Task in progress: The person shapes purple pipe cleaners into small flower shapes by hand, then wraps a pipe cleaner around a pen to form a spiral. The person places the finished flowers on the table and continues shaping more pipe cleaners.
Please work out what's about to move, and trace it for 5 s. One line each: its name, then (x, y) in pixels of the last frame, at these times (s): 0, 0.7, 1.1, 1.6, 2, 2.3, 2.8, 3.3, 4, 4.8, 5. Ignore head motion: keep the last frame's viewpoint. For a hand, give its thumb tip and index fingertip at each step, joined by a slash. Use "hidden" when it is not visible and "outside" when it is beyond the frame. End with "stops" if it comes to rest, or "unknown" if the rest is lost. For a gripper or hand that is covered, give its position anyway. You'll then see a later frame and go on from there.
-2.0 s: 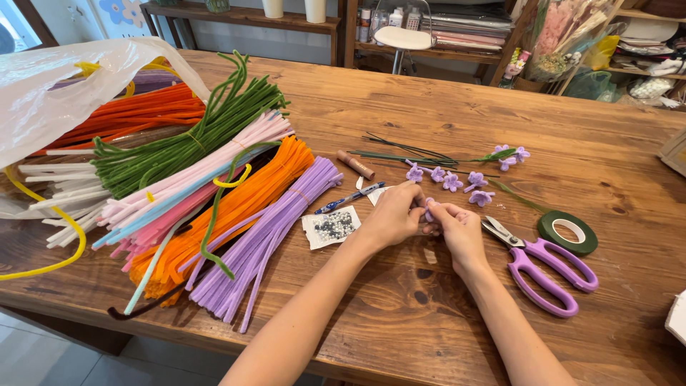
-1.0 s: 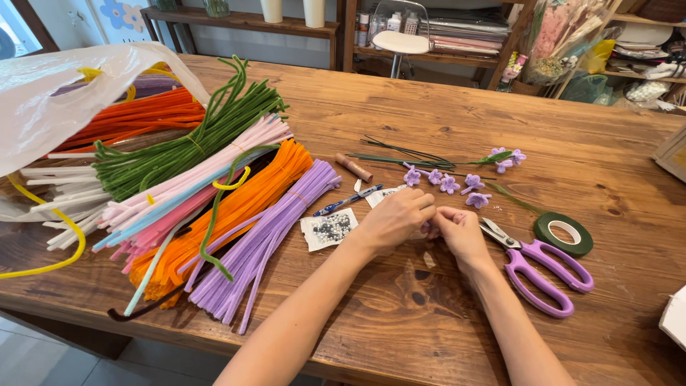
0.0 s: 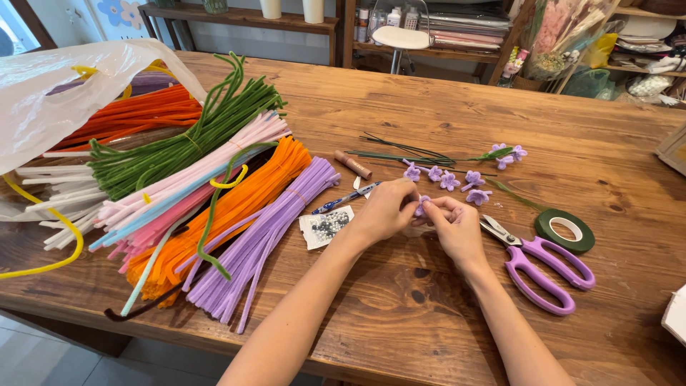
left hand: (415, 204)/(416, 203) (410, 202)/(412, 202) (416, 192)/(415, 193) (418, 204)/(421, 200) (416, 201)/(420, 201) (419, 190)/(420, 191) (415, 192)/(411, 202) (414, 199)/(409, 206) (419, 198)/(424, 188) (426, 195)/(422, 190) (416, 198)/(414, 191)
right hand: (420, 204)/(414, 201) (427, 198)/(424, 181) (420, 202)/(418, 191) (424, 205)/(418, 197) (423, 205)/(419, 196) (425, 201)/(423, 192) (416, 204)/(414, 196) (416, 210)/(413, 204) (421, 201)/(420, 193) (436, 192)/(424, 188) (436, 198)/(424, 183)

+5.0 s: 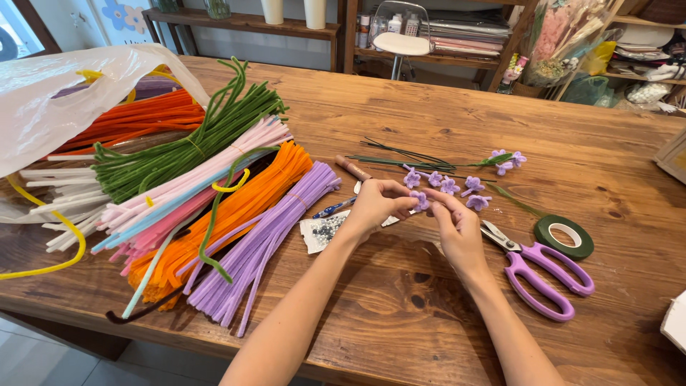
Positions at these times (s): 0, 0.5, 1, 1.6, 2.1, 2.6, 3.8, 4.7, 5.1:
small purple pipe-cleaner flower: (420, 200) (423, 204) (420, 198) (420, 209) (422, 199) (407, 220) (420, 209) stops
left hand: (415, 202)/(414, 195) (422, 204)/(420, 200) (418, 197)/(415, 194) (419, 206)/(417, 203) (419, 196)/(416, 195) (408, 214)/(411, 212) (412, 206)/(417, 203) (419, 205)/(421, 203) (414, 202)/(416, 200)
right hand: (436, 202)/(424, 187) (427, 202)/(426, 198) (423, 202)/(423, 196) (417, 212)/(415, 208) (423, 207)/(423, 203) (399, 226)/(402, 226) (426, 207)/(423, 198) (424, 209)/(422, 204) (442, 196)/(428, 194)

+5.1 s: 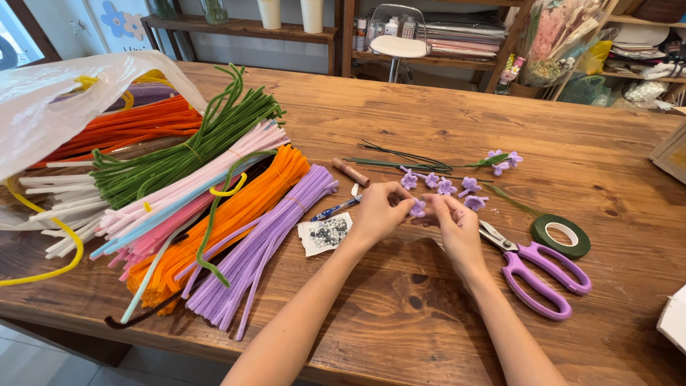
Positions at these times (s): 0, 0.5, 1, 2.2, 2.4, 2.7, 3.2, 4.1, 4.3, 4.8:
right hand: (437, 195)/(423, 194) (425, 205)/(421, 198) (423, 206)/(419, 202) (422, 209)/(420, 200) (423, 207)/(421, 195) (419, 206)/(417, 197) (420, 208)/(415, 207) (417, 209)/(414, 199) (422, 208)/(418, 201) (416, 210)/(410, 208)

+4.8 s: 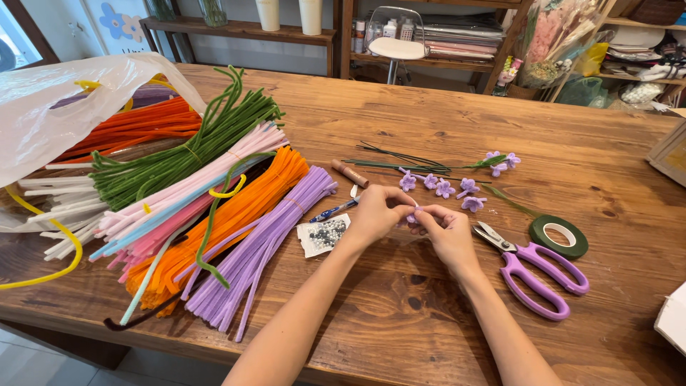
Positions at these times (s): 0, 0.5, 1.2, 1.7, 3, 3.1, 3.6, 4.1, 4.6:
small purple pipe-cleaner flower: (413, 214) (409, 200) (414, 209) (415, 207) (410, 221) (408, 222) (409, 221) (417, 211) (416, 208)
left hand: (413, 211)/(417, 204) (403, 196)/(403, 192) (411, 203)/(412, 198) (412, 201)/(412, 196) (410, 213)/(410, 209) (410, 214)/(409, 210) (409, 213)/(409, 210) (416, 207)/(417, 202) (408, 194)/(409, 200)

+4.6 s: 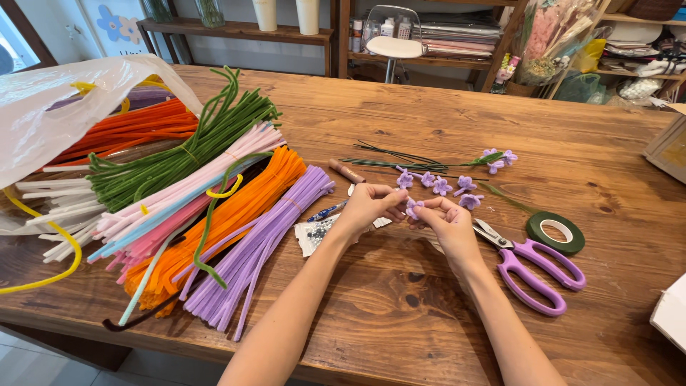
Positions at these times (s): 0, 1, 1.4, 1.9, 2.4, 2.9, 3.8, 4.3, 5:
left hand: (406, 193)/(407, 200) (405, 206)/(407, 206) (406, 207)/(406, 210) (405, 209)/(407, 207) (411, 208)/(416, 205) (402, 210)/(406, 207) (407, 206)/(413, 201) (411, 211)/(418, 209) (410, 207)/(411, 200)

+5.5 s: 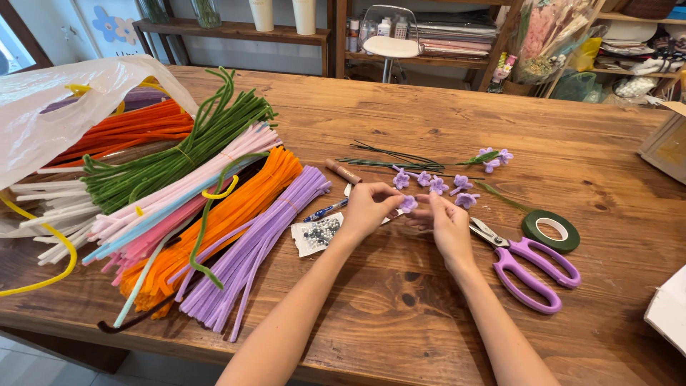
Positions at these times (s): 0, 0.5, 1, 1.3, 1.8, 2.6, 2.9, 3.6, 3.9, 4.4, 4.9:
small purple pipe-cleaner flower: (407, 204) (389, 178) (399, 176) stops
straight purple pipe cleaner: hidden hidden hidden hidden hidden hidden hidden (325, 179) (323, 151) (415, 60) (469, 209)
left hand: (401, 199)/(402, 194) (385, 172)/(388, 169) (375, 157)/(380, 155) (344, 157)/(333, 153) (308, 173)/(306, 162) (295, 192)/(289, 195) (310, 192)/(305, 196) (313, 188)/(315, 179) (324, 149)/(328, 149) (422, 20)/(428, 23) (439, 152)/(436, 145)
right hand: (433, 192)/(414, 196) (432, 200)/(422, 200) (433, 195)/(422, 195) (444, 191)/(435, 192) (391, 191)/(386, 188) (291, 233)/(295, 225) (291, 233)/(296, 215) (293, 242)/(294, 212) (291, 243)/(288, 210) (320, 235)/(329, 235) (454, 179)/(441, 181)

